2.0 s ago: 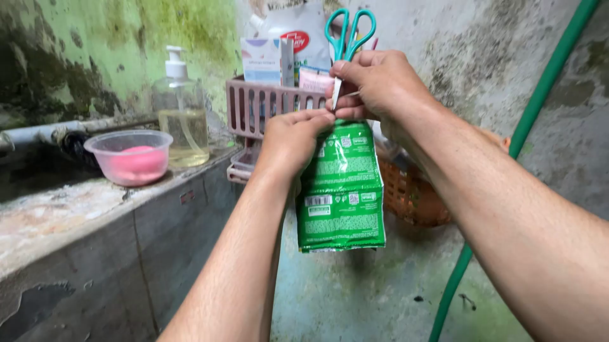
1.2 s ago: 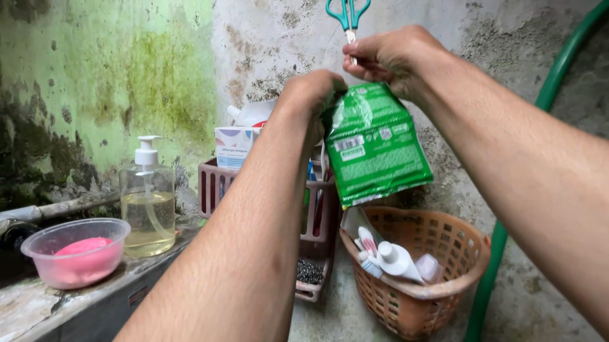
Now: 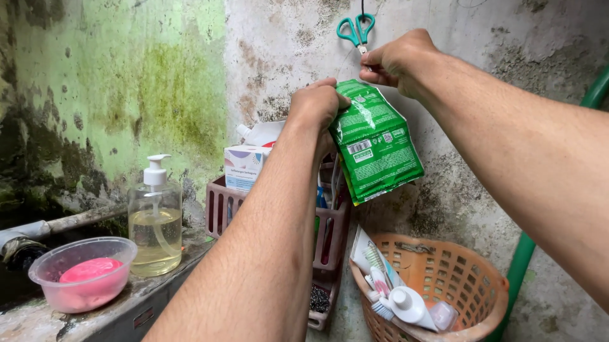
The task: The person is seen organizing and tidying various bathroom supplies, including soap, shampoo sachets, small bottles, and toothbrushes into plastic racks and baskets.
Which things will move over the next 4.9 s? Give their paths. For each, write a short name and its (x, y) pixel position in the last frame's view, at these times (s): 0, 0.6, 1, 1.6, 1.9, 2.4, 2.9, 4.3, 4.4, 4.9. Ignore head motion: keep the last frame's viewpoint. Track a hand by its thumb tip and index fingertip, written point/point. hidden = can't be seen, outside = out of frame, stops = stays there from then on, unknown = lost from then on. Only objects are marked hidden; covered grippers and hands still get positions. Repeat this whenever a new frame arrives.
teal-handled scissors: (361, 42) (363, 62) (363, 62) hidden hidden hidden hidden hidden hidden hidden
strip of green shampoo sachets: (374, 143) (362, 158) (337, 179) (300, 269) (248, 334) outside outside (554, 341) (550, 337) (541, 316)
left hand: (346, 100)/(339, 78) (330, 124)/(289, 113) (303, 148)/(310, 152) (258, 240)/(273, 232) (187, 293)/(212, 281) (245, 309)/(267, 301) (293, 302)/(306, 297) outside/(379, 316) outside/(379, 312) outside/(372, 293)
right hand: (364, 56)/(367, 62) (349, 97)/(359, 108) (345, 124)/(346, 118) (325, 220)/(319, 197) (281, 309)/(273, 294) (331, 306)/(321, 298) (376, 305)/(370, 291) (571, 295)/(553, 271) (561, 291)/(541, 268) (551, 267)/(529, 258)

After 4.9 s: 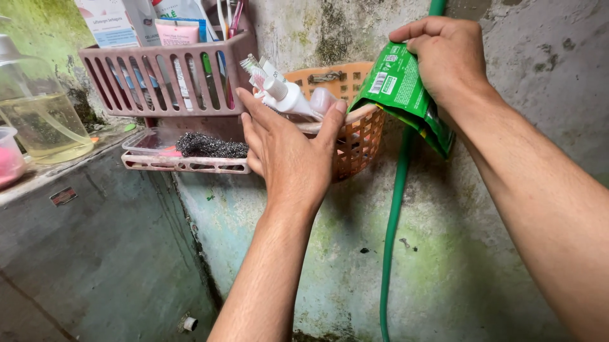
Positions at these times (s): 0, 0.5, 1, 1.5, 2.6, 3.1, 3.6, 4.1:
strip of green shampoo sachets: (404, 93) (401, 107) (401, 96) (399, 109) (389, 111) (425, 93) (441, 109) (412, 106)
left hand: (344, 110)/(239, 97) (340, 114)/(275, 62) (341, 94)/(318, 74) (341, 63)/(332, 34) (343, 96)/(328, 76) (413, 91)/(399, 93) (418, 62)/(423, 63) (382, 92)/(374, 74)
right hand: (411, 41)/(394, 39) (382, 60)/(385, 56) (388, 49)/(390, 41) (369, 70)/(381, 64) (418, 72)/(410, 72) (461, 80)/(444, 74) (469, 85)/(452, 88) (416, 4)/outside

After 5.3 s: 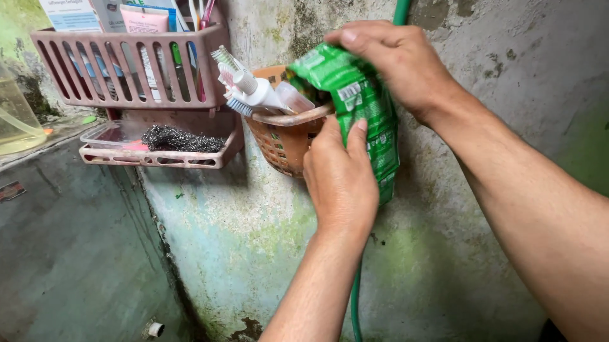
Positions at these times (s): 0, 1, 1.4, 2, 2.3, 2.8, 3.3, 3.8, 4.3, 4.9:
strip of green shampoo sachets: (364, 109) (358, 142) (359, 135) (354, 159) (356, 145) (357, 146) (352, 156) stops
left hand: (360, 121)/(354, 116) (348, 152)/(345, 154) (342, 132)/(342, 135) (338, 153)/(335, 170) (344, 153)/(337, 161) (330, 113)/(307, 108) (217, 101)/(204, 101) (169, 63)/(163, 50) (161, 43)/(173, 21) (150, 57)/(162, 13)
right hand: (348, 38)/(332, 41) (337, 77)/(331, 99) (381, 70)/(365, 66) (331, 78)/(332, 99) (376, 59)/(360, 70) (387, 70)/(383, 71) (330, 32)/(320, 29) (218, 22)/(208, 27) (197, 25)/(180, 34) (171, 27)/(199, 42)

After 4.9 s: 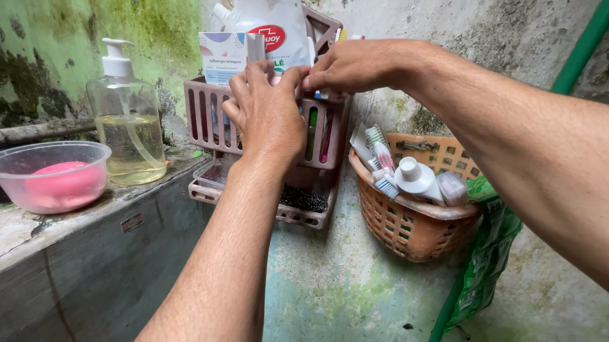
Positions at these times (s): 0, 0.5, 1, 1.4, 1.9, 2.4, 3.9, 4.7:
small green-capped bottle: (312, 128) (328, 70) (352, 85) (326, 149) (243, 156) (247, 169) (261, 210) (292, 187)
left hand: (283, 113)/(308, 74) (290, 112)/(307, 71) (380, 85)/(362, 97) (288, 112)/(321, 147) (272, 182)/(247, 157) (240, 159)/(224, 173) (231, 206)/(238, 218) (305, 193)/(308, 179)
right hand: (307, 85)/(322, 100) (327, 47)/(328, 48) (330, 40)/(336, 56) (307, 85)/(306, 100) (218, 150)/(216, 131) (256, 143)/(220, 145) (265, 177)/(252, 188) (293, 134)/(292, 126)

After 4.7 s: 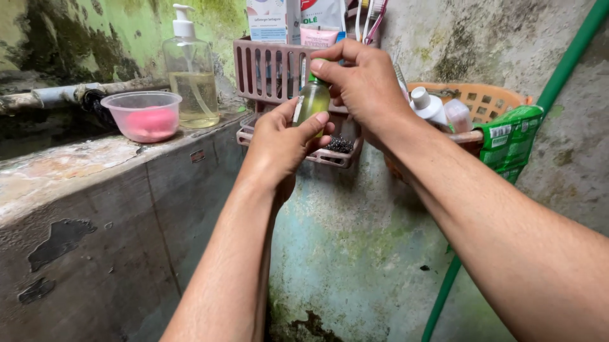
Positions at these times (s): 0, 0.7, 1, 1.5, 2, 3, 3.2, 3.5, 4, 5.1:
small green-capped bottle: (312, 103) (353, 32) (369, 6) (354, 16) (343, 58) (334, 82) stops
white patterned cardboard box: (272, 21) (272, 21) (272, 21) (272, 21) (272, 21) (272, 21) (272, 21) (272, 13) outside (232, 163)
left hand: (323, 112)/(326, 105) (324, 87)/(336, 71) (321, 79)/(321, 50) (311, 56)/(317, 35) (306, 51)/(309, 28) (307, 42)/(306, 29) (282, 26)/(245, 5) (291, 29)/(237, 12) outside (248, 190)/(208, 135)
right hand: (315, 65)/(315, 61) outside outside outside (341, 27)/(352, 27) (340, 39)/(342, 37) (338, 41)/(343, 39) (314, 12)/(308, 2) outside (242, 162)/(253, 143)

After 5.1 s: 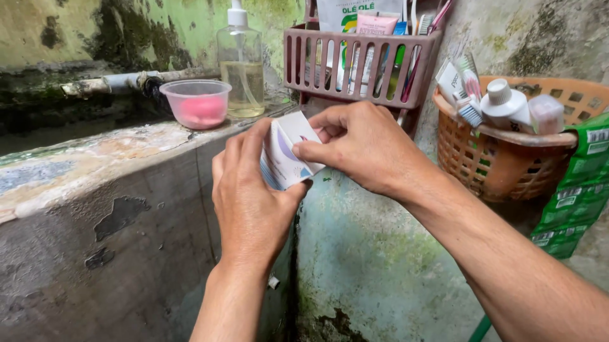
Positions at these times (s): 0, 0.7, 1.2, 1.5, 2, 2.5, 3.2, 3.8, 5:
white patterned cardboard box: (288, 152) (300, 199) (296, 197) (301, 197) (294, 198) (301, 205) (315, 213) (320, 219) (309, 189)
left hand: (301, 182)/(267, 121) (305, 229)/(295, 169) (313, 228)/(273, 179) (311, 226)/(275, 193) (305, 223)/(262, 193) (313, 226)/(268, 185) (319, 247)/(309, 160) (318, 256)/(299, 161) (335, 217)/(255, 138)
right hand: (299, 152)/(310, 133) (308, 192)/(325, 192) (331, 151)/(322, 169) (338, 155)/(321, 131) (331, 200)/(322, 212) (317, 219)/(312, 199) (323, 222)/(317, 199) (342, 176)/(345, 179) (334, 176)/(323, 163)

